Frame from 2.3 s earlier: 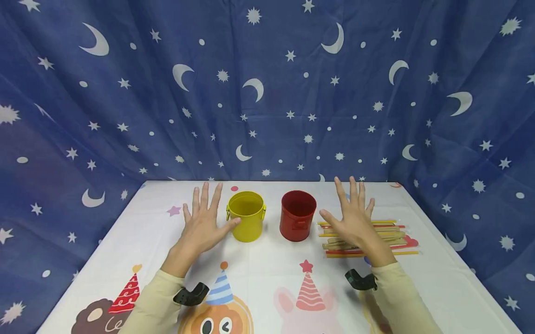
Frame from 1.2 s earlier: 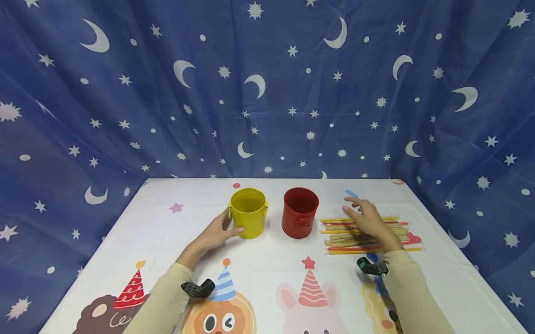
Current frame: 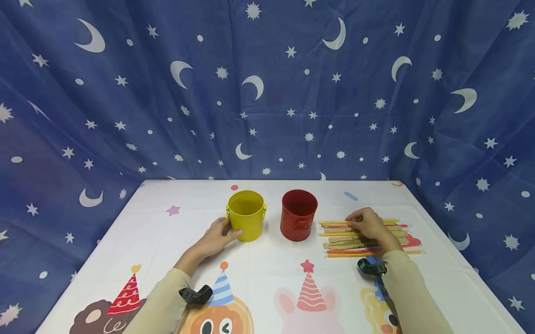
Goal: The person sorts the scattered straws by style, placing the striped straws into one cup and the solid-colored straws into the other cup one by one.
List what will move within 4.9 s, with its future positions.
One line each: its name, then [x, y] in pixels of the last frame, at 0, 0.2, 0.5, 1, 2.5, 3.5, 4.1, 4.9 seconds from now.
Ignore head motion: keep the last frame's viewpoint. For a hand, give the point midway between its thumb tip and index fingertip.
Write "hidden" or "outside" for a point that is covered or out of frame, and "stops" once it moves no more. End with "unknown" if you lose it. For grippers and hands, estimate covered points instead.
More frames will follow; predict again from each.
yellow wrapped straw: [359, 222] [359, 222] [360, 223] [365, 213] [326, 166] [267, 152] [243, 165] [232, 184]
right hand: [346, 222] [346, 223] [346, 222] [352, 209] [322, 165] [266, 149] [241, 164] [231, 187]

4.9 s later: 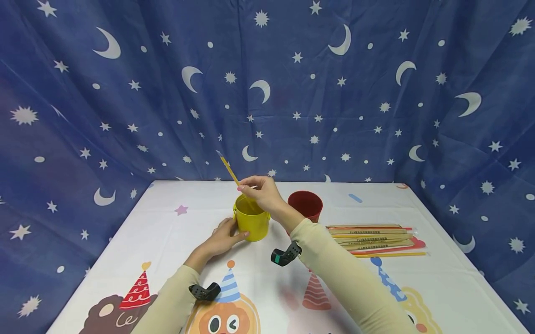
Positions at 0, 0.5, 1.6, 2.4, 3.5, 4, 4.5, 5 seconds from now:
yellow wrapped straw: [239, 185] [230, 197] stops
right hand: [239, 187] [237, 190] [302, 191] [342, 202] [348, 223] [353, 227] stops

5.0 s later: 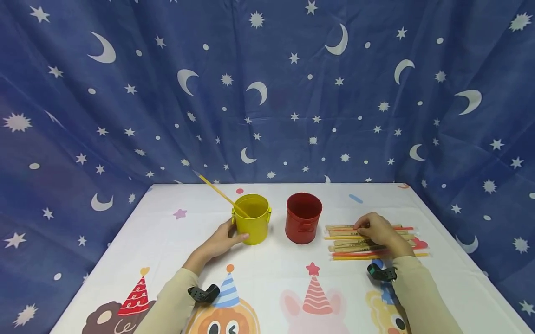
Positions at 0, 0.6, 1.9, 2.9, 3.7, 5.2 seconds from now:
red wrapped straw: [370, 229] [370, 228] [352, 197] [335, 173] [294, 160] [236, 188]
right hand: [355, 230] [354, 230] [349, 197] [333, 169] [293, 155] [233, 187]

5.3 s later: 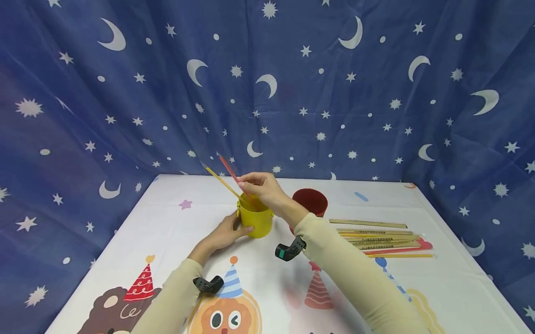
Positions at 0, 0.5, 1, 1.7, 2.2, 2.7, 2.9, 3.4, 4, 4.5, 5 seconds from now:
red wrapped straw: [240, 184] [234, 191] [228, 194] stops
right hand: [238, 184] [233, 191] [240, 187] [266, 193] [304, 198] [336, 199] [341, 204] [349, 221] [351, 234] stops

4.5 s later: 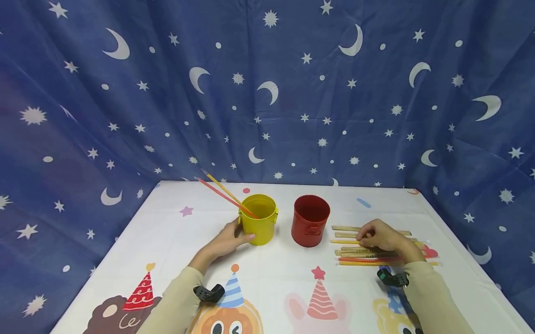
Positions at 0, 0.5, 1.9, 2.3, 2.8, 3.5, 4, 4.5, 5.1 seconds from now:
yellow wrapped straw: [376, 243] [376, 241] [369, 212] [369, 210] [361, 209] [353, 210] [349, 211] [338, 199] [307, 171]
right hand: [357, 241] [357, 241] [362, 210] [362, 203] [357, 202] [353, 203] [349, 205] [338, 193] [307, 161]

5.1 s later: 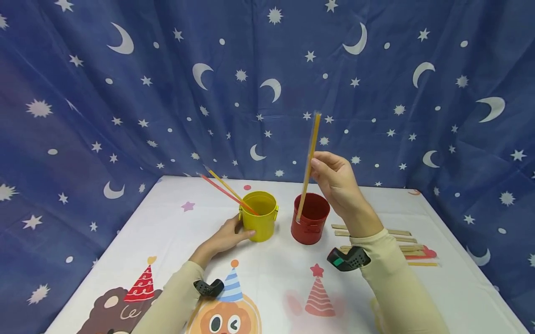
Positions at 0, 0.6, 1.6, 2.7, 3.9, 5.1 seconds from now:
yellow wrapped straw: [308, 169] [270, 154] [244, 176] [233, 190] stops
right hand: [308, 159] [271, 146] [241, 174] [257, 182] [329, 202] [349, 215]

